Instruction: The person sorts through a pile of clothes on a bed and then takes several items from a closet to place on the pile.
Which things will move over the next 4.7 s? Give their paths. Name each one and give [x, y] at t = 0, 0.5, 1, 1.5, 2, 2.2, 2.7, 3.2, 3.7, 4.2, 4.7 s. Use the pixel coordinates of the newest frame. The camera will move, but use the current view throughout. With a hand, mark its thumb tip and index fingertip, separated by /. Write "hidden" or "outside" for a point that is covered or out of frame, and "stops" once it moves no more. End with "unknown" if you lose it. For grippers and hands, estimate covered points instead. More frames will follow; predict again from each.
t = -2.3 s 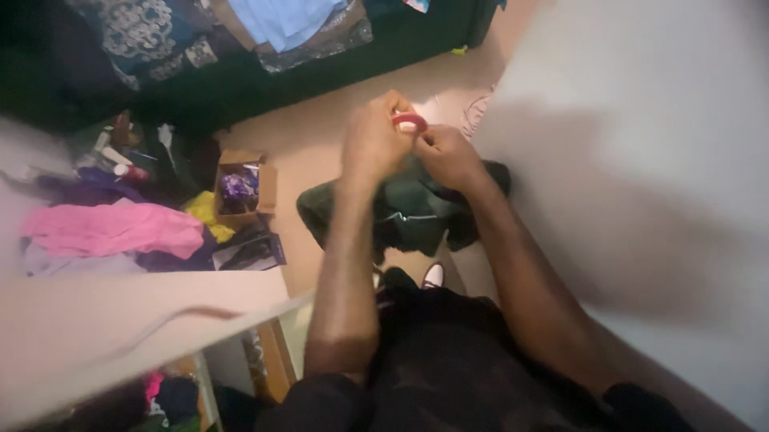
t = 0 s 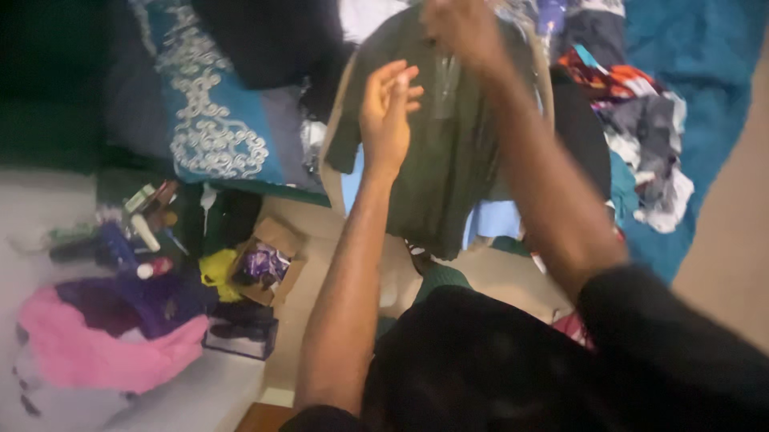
left hand: [406, 78]/[403, 60] [202, 348]/[206, 312] outside outside outside outside outside outside outside outside outside

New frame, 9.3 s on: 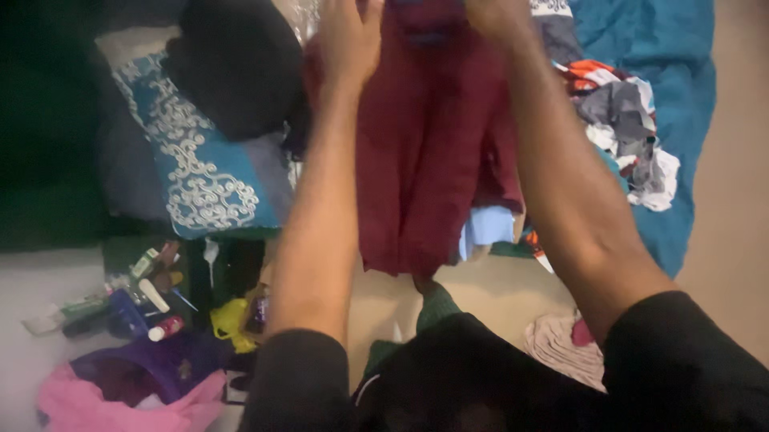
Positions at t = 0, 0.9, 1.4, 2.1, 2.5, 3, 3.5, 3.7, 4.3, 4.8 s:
maroon shirt on blue hanger: [421, 132] [399, 109] stops
right hand: outside/[464, 6] [197, 418]/outside outside outside outside outside outside outside unknown

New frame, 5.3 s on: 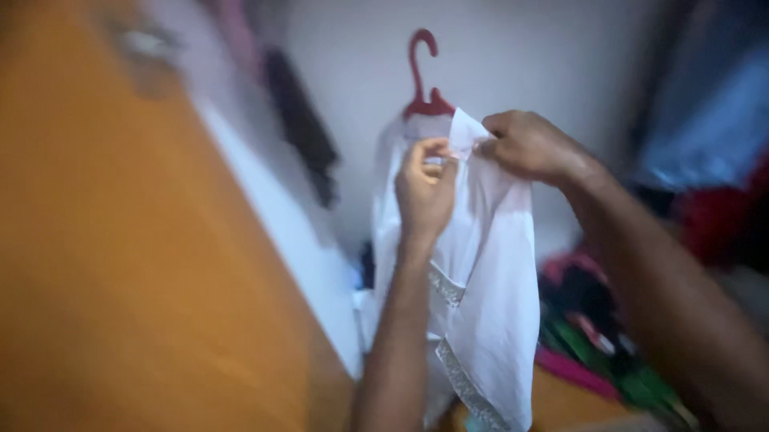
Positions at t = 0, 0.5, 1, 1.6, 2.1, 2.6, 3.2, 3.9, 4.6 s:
white embroidered shirt on red hanger: [469, 270] [766, 416] outside outside outside outside outside outside outside
left hand: [451, 155]/[443, 140] outside/[732, 269] outside unknown
right hand: [480, 147]/[486, 150] outside outside unknown

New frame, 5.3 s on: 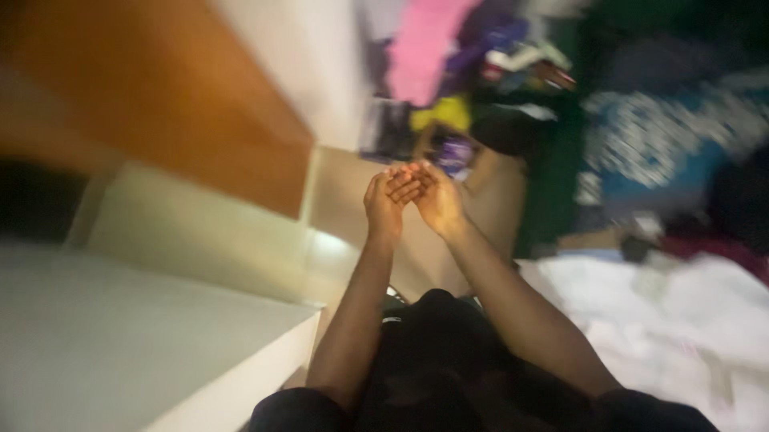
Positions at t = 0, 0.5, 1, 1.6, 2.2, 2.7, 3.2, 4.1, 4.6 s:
left hand: [387, 173]/[398, 172] [114, 254]/[126, 236] outside outside outside outside outside outside outside
right hand: [431, 165]/[419, 169] [163, 176]/[144, 186] outside outside outside outside unknown

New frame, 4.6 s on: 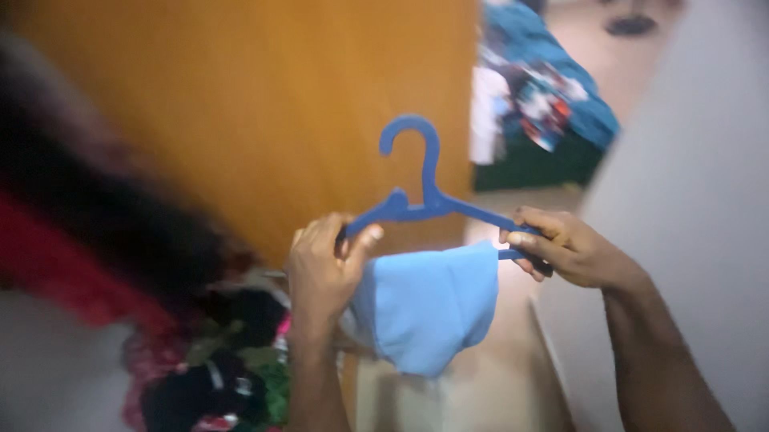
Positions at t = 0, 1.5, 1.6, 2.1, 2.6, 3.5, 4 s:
light blue trousers on blue hanger: [427, 300] [545, 218] [546, 211] [496, 143] [476, 64] [457, 7] [457, 7]
left hand: [381, 233]/[343, 215] [541, 181]/[528, 195] [536, 178]/[523, 191] [496, 136]/[489, 147] [470, 63]/[468, 73] [454, 18]/[454, 22] [465, 51]/[469, 56]
right hand: [512, 235]/[508, 249] [549, 189]/[566, 210] [548, 177]/[563, 198] [508, 129]/[517, 139] [481, 71]/[489, 78] [468, 21]/[473, 20] [485, 58]/[480, 60]

